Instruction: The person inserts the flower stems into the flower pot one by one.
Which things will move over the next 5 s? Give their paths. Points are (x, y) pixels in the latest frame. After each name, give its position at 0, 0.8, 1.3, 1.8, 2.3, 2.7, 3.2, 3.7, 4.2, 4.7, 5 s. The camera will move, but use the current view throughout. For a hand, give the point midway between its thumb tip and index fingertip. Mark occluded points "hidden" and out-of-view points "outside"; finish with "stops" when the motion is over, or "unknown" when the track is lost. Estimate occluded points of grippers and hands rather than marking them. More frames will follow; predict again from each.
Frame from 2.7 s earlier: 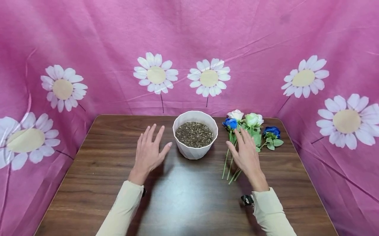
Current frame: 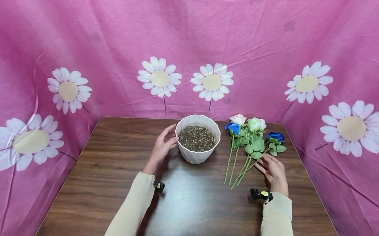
dark blue rose: (269, 148) (278, 146) (290, 139) (295, 132) (291, 126) (293, 120) (294, 114) (293, 106) (281, 103) (263, 102) (257, 100)
right hand: (269, 154) (275, 152) (285, 147) (287, 139) (282, 133) (282, 127) (282, 120) (276, 113) (265, 110) (252, 108) (247, 107)

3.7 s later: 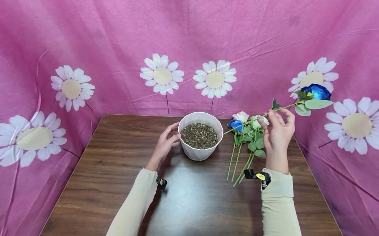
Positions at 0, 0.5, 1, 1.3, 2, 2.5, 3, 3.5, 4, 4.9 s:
dark blue rose: (297, 104) (286, 100) (268, 99) (261, 98) (243, 95) (233, 95) (225, 95) (220, 93) (214, 94) (207, 95)
right hand: (280, 110) (268, 107) (256, 106) (250, 104) (235, 104) (228, 106) (219, 106) (215, 106) (214, 107) (208, 108)

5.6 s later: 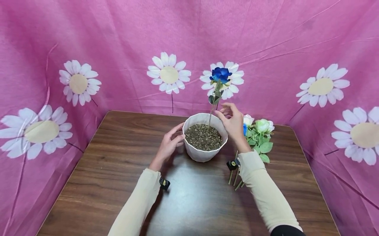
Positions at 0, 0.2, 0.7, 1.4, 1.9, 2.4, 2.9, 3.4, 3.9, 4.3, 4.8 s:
light blue rose: (245, 130) (245, 130) (245, 130) (245, 130) (242, 139) (242, 140) (245, 136) (254, 124) (273, 114) (283, 108) (292, 100)
right hand: (223, 108) (231, 112) (241, 121) (246, 135) (243, 143) (241, 148) (243, 143) (251, 130) (265, 119) (277, 112) (289, 101)

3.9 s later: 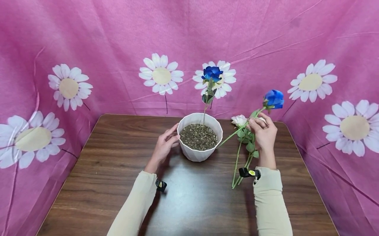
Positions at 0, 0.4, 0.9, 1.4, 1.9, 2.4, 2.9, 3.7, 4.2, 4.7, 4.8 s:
light blue rose: (259, 112) (269, 106) (279, 98) (270, 96) (256, 95) (239, 96) (223, 99) (206, 102) (199, 100) (191, 104) (190, 104)
right hand: (258, 117) (269, 109) (280, 98) (272, 95) (256, 95) (240, 98) (224, 102) (208, 106) (200, 106) (194, 108) (193, 108)

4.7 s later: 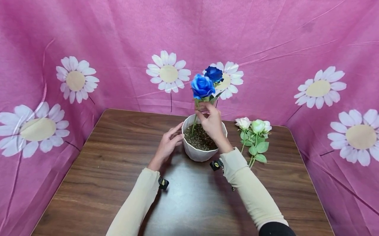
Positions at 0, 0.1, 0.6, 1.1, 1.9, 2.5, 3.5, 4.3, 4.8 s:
light blue rose: (198, 104) (198, 104) (195, 107) (194, 103) (189, 99) stops
right hand: (201, 108) (200, 108) (198, 110) (197, 110) (216, 107) (240, 116) (250, 140) (248, 148) (250, 143)

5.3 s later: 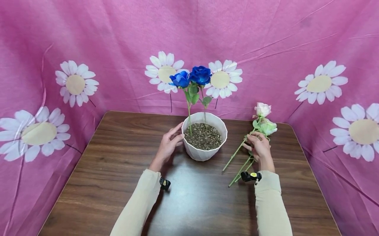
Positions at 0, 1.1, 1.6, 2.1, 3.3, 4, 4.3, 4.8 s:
pale pink rose: (256, 125) (274, 113) (278, 106) (266, 101) (254, 96) (226, 98) (220, 98) (218, 100)
right hand: (255, 135) (271, 120) (271, 113) (260, 109) (247, 102) (225, 106) (221, 107) (220, 110)

